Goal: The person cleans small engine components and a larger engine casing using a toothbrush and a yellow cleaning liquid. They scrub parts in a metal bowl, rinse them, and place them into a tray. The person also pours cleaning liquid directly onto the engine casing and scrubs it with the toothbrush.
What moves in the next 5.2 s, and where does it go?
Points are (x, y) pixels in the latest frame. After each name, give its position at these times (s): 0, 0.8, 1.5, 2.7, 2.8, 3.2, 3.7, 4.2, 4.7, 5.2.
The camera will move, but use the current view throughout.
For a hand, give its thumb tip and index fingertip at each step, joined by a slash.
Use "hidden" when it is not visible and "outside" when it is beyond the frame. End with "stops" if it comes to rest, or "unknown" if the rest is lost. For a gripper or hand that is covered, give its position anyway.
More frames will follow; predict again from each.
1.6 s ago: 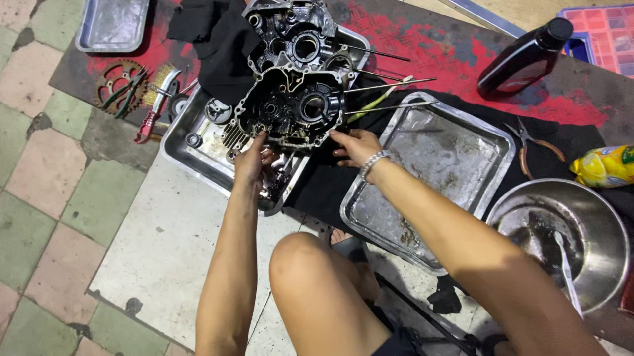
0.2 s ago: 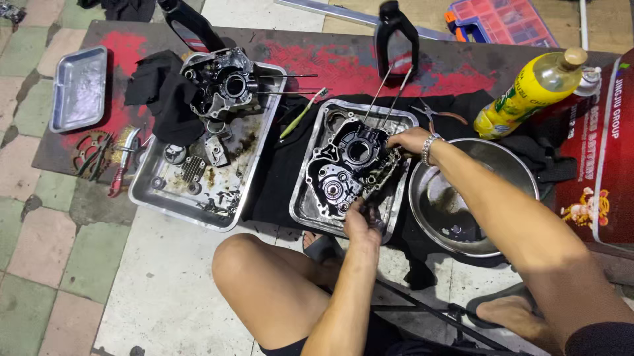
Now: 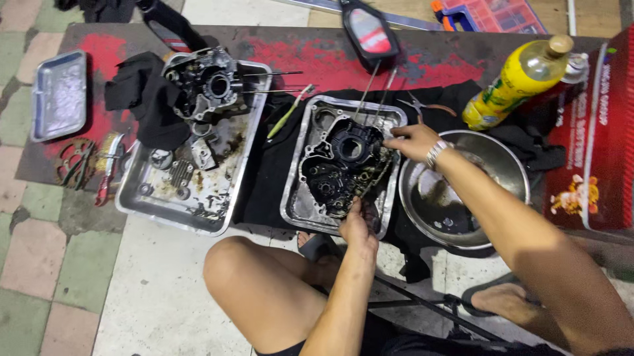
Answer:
black oily engine casing half: (347, 163) (359, 148) stops
white toothbrush: hidden hidden (476, 189) (409, 185) (391, 168) (344, 145) (316, 152) hidden hidden hidden
round steel bowl: (464, 190) (464, 190) (464, 190) (475, 157) (473, 157) (440, 150) (391, 117) (370, 115) (370, 130) (340, 116)
black oil bottle: (369, 35) (359, 38) (399, 22) (396, 34) stops
left hand: (357, 199)/(358, 199) (374, 41)/(329, 41) (393, 38)/outside (397, 212)/(390, 201) (385, 203)/(375, 191) (334, 157)/(325, 152) (305, 165)/(297, 156) (304, 162)/(304, 154) (293, 162)/(290, 152) (291, 162)/(286, 152)
right hand: (386, 143)/(393, 133) (455, 199)/(466, 178) (476, 203)/(485, 196) (488, 206)/(480, 211) (489, 207)/(481, 213) (465, 197)/(456, 203) (427, 165)/(418, 172) (419, 157)/(419, 157) (425, 168)/(425, 165) (389, 153)/(393, 147)

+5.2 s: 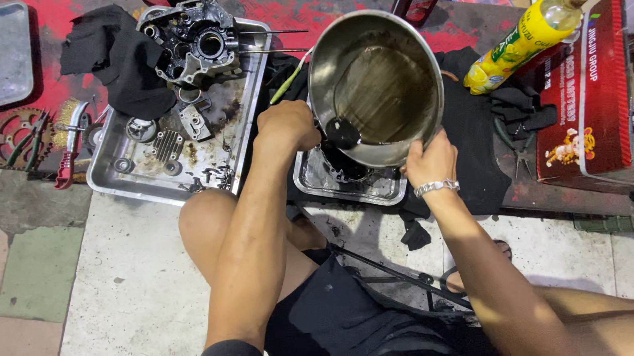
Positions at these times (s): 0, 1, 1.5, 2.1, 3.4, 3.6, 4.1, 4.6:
black oily engine casing half: (342, 163) (342, 163) (342, 163) (342, 163) (342, 163) (342, 163) (342, 163) (411, 120)
white toothbrush: hidden hidden hidden hidden hidden (325, 150) (363, 140) (393, 169)
round steel bowl: (375, 89) (408, 40) (428, 45) (414, 89) (482, 165) stops
left hand: (306, 138)/(298, 126) (301, 136)/(296, 125) (305, 135)/(300, 123) (310, 135)/(304, 124) (311, 155)/(305, 148) (306, 159)/(304, 157) (336, 172)/(333, 168) (351, 178)/(337, 168)
right hand: (418, 138)/(420, 132) (449, 71)/(454, 59) (475, 83)/(481, 73) (474, 135)/(491, 108) (346, 311)/(347, 309) (328, 304)/(326, 299) (351, 241)/(347, 232) (392, 204)/(394, 185)

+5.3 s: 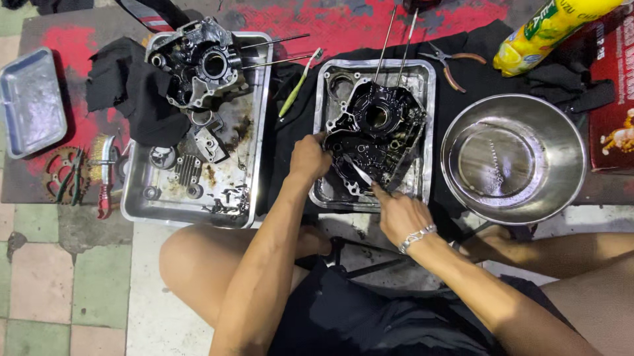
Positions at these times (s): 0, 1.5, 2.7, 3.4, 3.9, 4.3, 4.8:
white toothbrush: (362, 174) (351, 176) (361, 180) (364, 185) (359, 182) (361, 174) (368, 163)
right hand: (389, 205)/(375, 182) (373, 199)/(361, 183) (404, 208)/(376, 187) (404, 219)/(382, 193) (384, 214)/(372, 193) (392, 215)/(376, 189) (408, 181)/(392, 168)

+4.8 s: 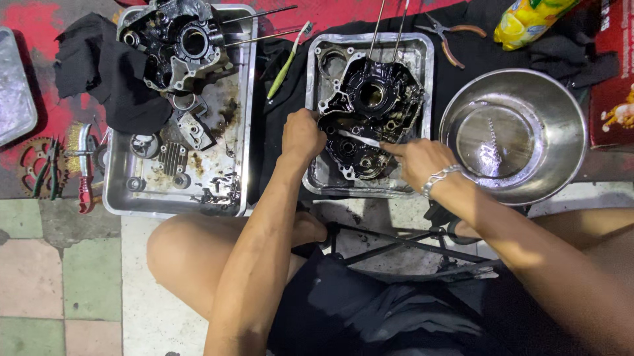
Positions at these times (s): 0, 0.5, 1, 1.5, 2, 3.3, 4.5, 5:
black oily engine casing half: (369, 114) (368, 115) (351, 133) (361, 119) stops
white toothbrush: (364, 140) (376, 136) (375, 136) (351, 123) (342, 130) (352, 139) (357, 155) (350, 139)
left hand: (316, 134)/(319, 115) (333, 150)/(313, 137) (297, 133)/(300, 104) (335, 175)/(300, 107) (331, 173)/(301, 108) (334, 171)/(301, 109) stops
right hand: (406, 157)/(388, 145) (416, 150)/(398, 141) (403, 154)/(390, 136) (379, 149)/(365, 132) (369, 158)/(356, 139) (371, 178)/(365, 156) (381, 190)/(371, 174) (360, 169)/(362, 165)

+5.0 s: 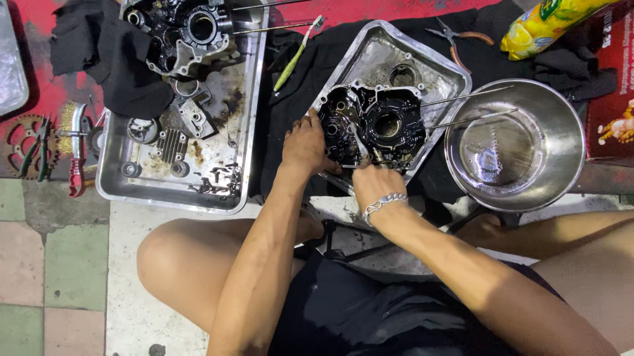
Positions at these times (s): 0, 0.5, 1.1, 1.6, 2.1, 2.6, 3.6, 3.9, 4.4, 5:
black oily engine casing half: (372, 126) (371, 122) (373, 124) (371, 123) (372, 118) (370, 118) (354, 123) (354, 123) (350, 120) (358, 128)
white toothbrush: (360, 144) (361, 141) (348, 131) (358, 146) (342, 141) (355, 156) (483, 97) (483, 101) (471, 108) (538, 117)
round steel bowl: (514, 145) (514, 145) (514, 145) (514, 145) (514, 145) (514, 145) (507, 166) (497, 160) (503, 165) (506, 180)
medium rectangular steel tray: (386, 111) (386, 111) (386, 111) (386, 111) (386, 111) (386, 111) (371, 116) (364, 109) (384, 122) (384, 122)
left hand: (337, 172)/(308, 107) (336, 172)/(307, 106) (337, 172)/(309, 105) (336, 173)/(308, 104) (335, 172)/(309, 102) (332, 172)/(305, 103) (312, 158)/(288, 140) (371, 201)/(342, 196) (399, 116)/(382, 106) (429, 205)/(428, 210)
right hand: (367, 176)/(370, 172) (374, 173)/(376, 167) (365, 162)/(357, 142) (403, 170)/(374, 153) (375, 148)/(360, 142) (395, 176)/(376, 163) (492, 126)/(499, 120) (475, 141)/(485, 139) (467, 138)/(474, 143) (530, 148)/(535, 150)

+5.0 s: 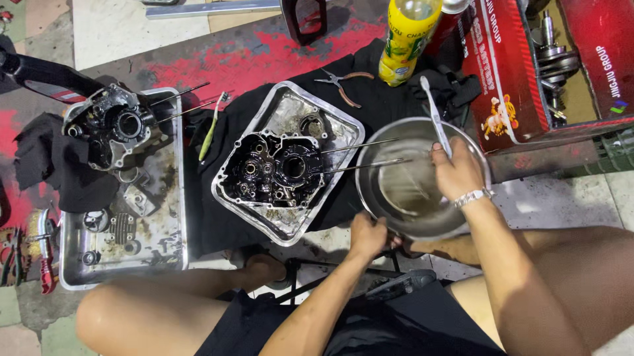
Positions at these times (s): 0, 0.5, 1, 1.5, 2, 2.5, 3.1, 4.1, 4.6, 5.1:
black oily engine casing half: (274, 170) (274, 170) (274, 170) (274, 170) (284, 174) (275, 161) (273, 156) (277, 155) stops
white toothbrush: (436, 119) (451, 97) (376, 136) (369, 141) (383, 150) (336, 194) (331, 196) (326, 196) (311, 188) (306, 177)
round steel bowl: (422, 178) (408, 161) (231, 46) (228, 44) (205, 71) stops
left hand: (383, 217)/(386, 221) (333, 201)/(339, 203) (241, 92)/(249, 97) (246, 91)/(253, 100) (273, 201)/(275, 210) (259, 177)/(250, 175) (296, 201)/(273, 182) (302, 208)/(281, 167) stops
right hand: (437, 145)/(447, 145) (460, 158)/(445, 163) (385, 161)/(384, 167) (379, 161)/(384, 153) (385, 160)/(392, 159) (359, 212)/(358, 197) (356, 221)/(344, 203) (354, 215)/(340, 199) (343, 204)/(328, 191) (334, 200)/(320, 186)

